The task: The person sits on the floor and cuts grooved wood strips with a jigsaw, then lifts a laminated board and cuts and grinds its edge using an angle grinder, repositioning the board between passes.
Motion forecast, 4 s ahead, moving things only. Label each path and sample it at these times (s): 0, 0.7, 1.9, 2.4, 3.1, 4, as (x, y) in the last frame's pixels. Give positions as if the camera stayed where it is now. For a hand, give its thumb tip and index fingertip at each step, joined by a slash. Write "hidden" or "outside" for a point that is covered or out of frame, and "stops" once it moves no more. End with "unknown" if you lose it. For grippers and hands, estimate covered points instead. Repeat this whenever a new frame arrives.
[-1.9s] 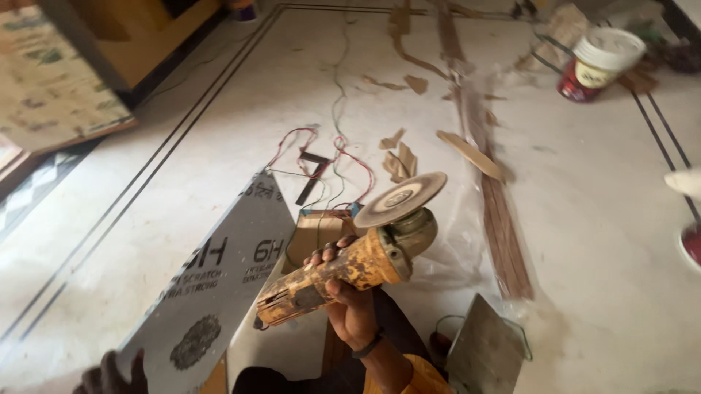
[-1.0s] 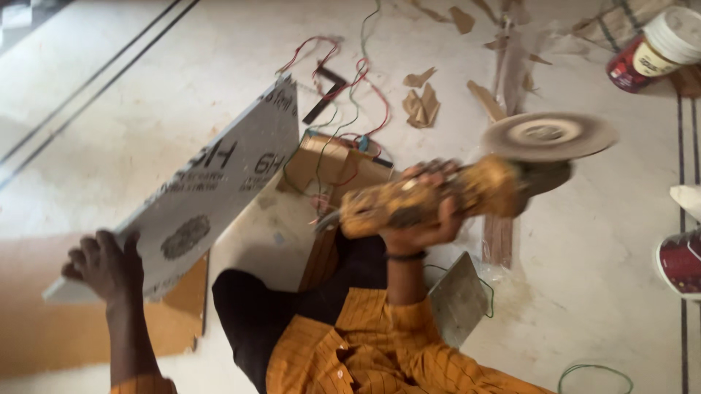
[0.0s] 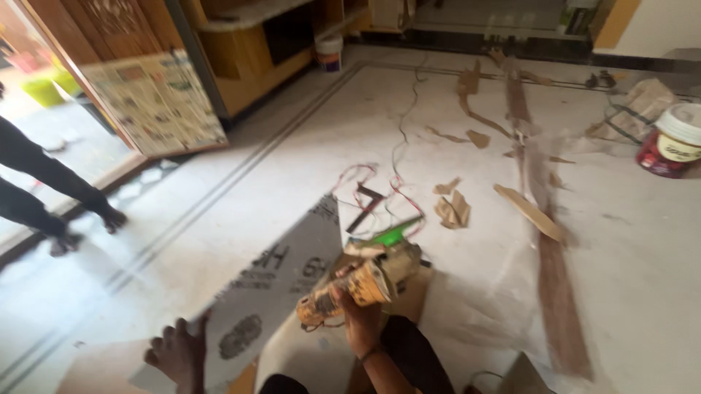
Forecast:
yellow angle grinder: (365, 285) (392, 280) (398, 276) (396, 279) stops
grey laminated board with black print: (268, 290) (261, 298) (262, 299) (260, 300) stops
left hand: (206, 311)/(183, 325) (208, 316)/(187, 327) (201, 329)/(186, 330) (200, 333)/(185, 335) (198, 333)/(182, 336) (199, 336)/(182, 342)
right hand: (335, 290)/(355, 264) (364, 289)/(383, 263) (376, 281)/(390, 259) stops

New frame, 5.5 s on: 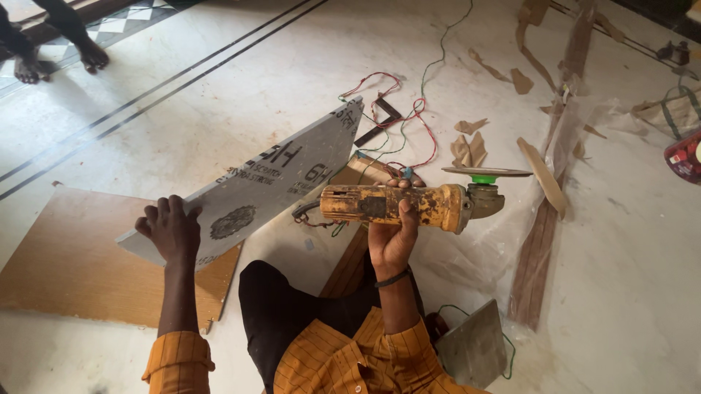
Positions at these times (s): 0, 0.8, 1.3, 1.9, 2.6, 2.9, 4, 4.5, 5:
yellow angle grinder: (418, 205) (415, 203) (414, 202) (415, 202) (417, 202) (420, 201) (454, 206) (464, 205) (497, 202)
grey laminated board with black print: (261, 188) (258, 187) (257, 188) (258, 188) (259, 187) (257, 186) (258, 185) (254, 192) (281, 216)
left hand: (198, 207)/(182, 211) (198, 207)/(181, 209) (198, 207)/(181, 209) (199, 209)/(182, 211) (198, 208)/(181, 210) (198, 207)/(181, 209) (199, 206)/(180, 207) (196, 200)/(173, 188) (215, 228)/(205, 227)
right hand: (403, 202)/(416, 182) (399, 198)/(411, 180) (399, 198)/(409, 178) (399, 198)/(410, 178) (402, 197)/(412, 178) (404, 196)/(415, 180) (444, 204)/(446, 186) (454, 205)/(457, 186) (502, 199)/(500, 182)

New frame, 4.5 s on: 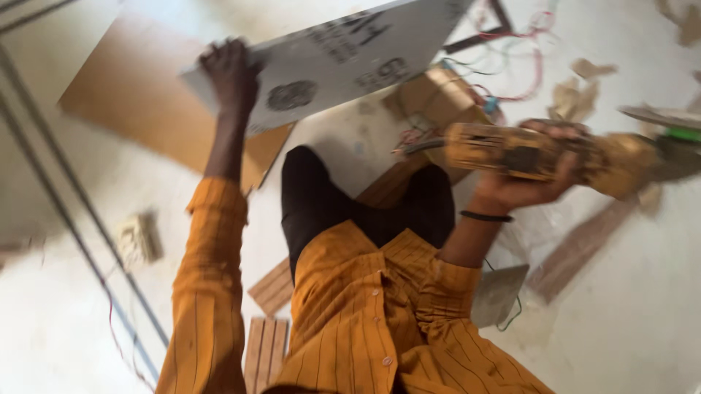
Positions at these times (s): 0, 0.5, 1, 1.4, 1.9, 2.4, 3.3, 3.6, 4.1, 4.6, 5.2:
yellow angle grinder: (580, 159) (625, 169) (664, 197) (679, 212) (671, 220) (671, 225) (644, 210) (642, 207) (658, 209) (660, 193) (631, 135)
grey laminated board with black print: (334, 63) (358, 103) (390, 126) (439, 194) (439, 194) (439, 194) (439, 194) (439, 194) (439, 194) (439, 194) (389, 121)
left hand: (261, 56)/(241, 34) (276, 95)/(266, 90) (284, 128)/(280, 126) (333, 168)/(337, 165) (494, 210)/(494, 203) (561, 248)/(576, 239) (513, 214)/(563, 194) (533, 216)/(588, 203) (515, 213)/(587, 179) (292, 115)/(276, 86) (252, 104)/(235, 102)
right hand: (567, 156)/(583, 133) (634, 168)/(646, 146) (677, 197)/(693, 165) (660, 213)/(680, 184) (671, 241)/(688, 202) (687, 230)/(687, 209) (647, 216)/(653, 189) (647, 213)/(653, 184) (651, 214)/(662, 184) (635, 191)/(653, 160) (592, 135)/(620, 104)

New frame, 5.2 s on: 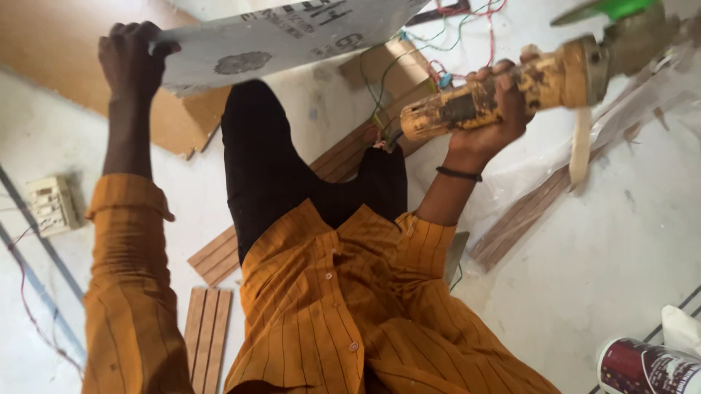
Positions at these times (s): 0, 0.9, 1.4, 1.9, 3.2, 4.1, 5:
yellow angle grinder: (537, 84) outside (355, 15) (354, 24) (357, 38) (406, 20) (396, 25)
grey laminated board with black print: (296, 38) outside outside outside outside outside outside
left hand: (180, 43)/(161, 38) (160, 15)/outside (167, 12)/outside (160, 23)/outside (154, 26)/(178, 4) (156, 37)/(173, 10) (159, 16)/outside
right hand: (503, 83)/(530, 55) (360, 23)/outside (342, 44)/outside (337, 51)/(350, 8) (338, 61)/(356, 20) (384, 39)/(406, 17) (378, 47)/(393, 12)

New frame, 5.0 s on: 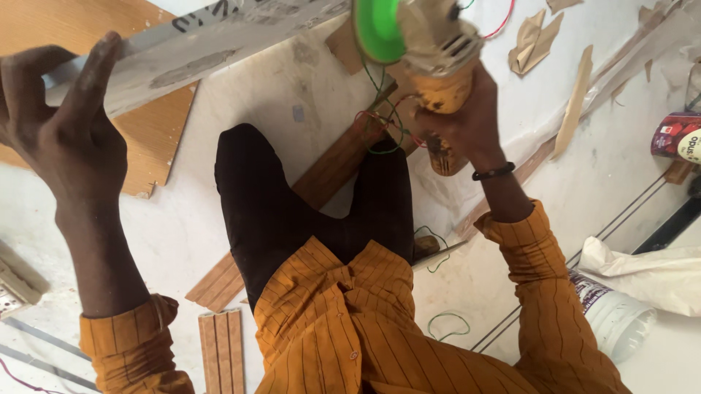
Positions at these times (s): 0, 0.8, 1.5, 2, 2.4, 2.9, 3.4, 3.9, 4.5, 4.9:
yellow angle grinder: (441, 83) (416, 86) (436, 83) (483, 72) (508, 83) (473, 78) (450, 79) (513, 68) (504, 67) (451, 66)
grey laminated board with black print: (225, 31) (235, 35) (236, 28) (269, 17) (295, 7) outside (303, 1) outside (213, 23) outside
right hand: (414, 111)/(437, 59) (394, 115)/(417, 56) (413, 110)/(442, 58) (453, 93)/(480, 54) (477, 107)/(501, 69) (445, 100)/(471, 56) (426, 103)/(452, 46) (483, 86)/(502, 52) (473, 90)/(499, 50) (426, 91)/(458, 25)

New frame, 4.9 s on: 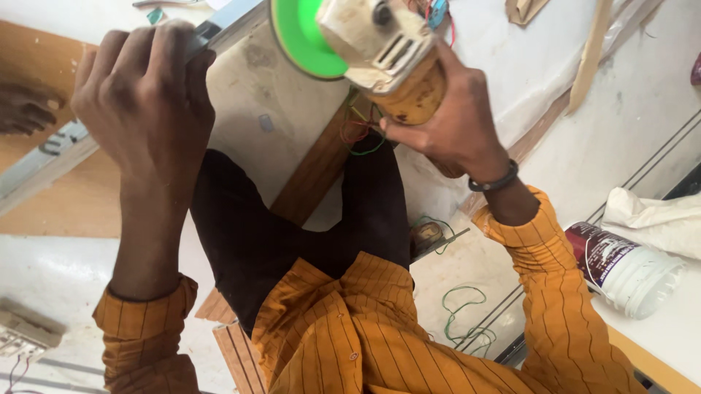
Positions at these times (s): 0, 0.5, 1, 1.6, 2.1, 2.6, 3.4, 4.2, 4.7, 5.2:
yellow angle grinder: (409, 91) (480, 44) (426, 80) (459, 52) (514, 28) (508, 21) (554, 29) (538, 13) (510, 3) (500, 20)
grey laminated board with black print: (225, 27) (233, 26) (240, 17) (245, 17) (247, 19) (257, 7) outside (220, 23) (208, 36) (208, 38)
left hand: (190, 50)/(178, 44) (187, 55)/(186, 53) (177, 62)/(176, 50) (181, 72)/(172, 60) (169, 78)/(171, 70) (173, 75)/(168, 68) (252, 27)/outside outside outside outside
right hand: (384, 123)/(410, 41) (441, 76)/(468, 21) (402, 113)/(428, 40) (430, 84)/(456, 18) (479, 50)/(505, 21) (472, 51)/(492, 8) (522, 45)/(541, 13) (505, 44)/outside (479, 34)/outside (468, 48)/outside

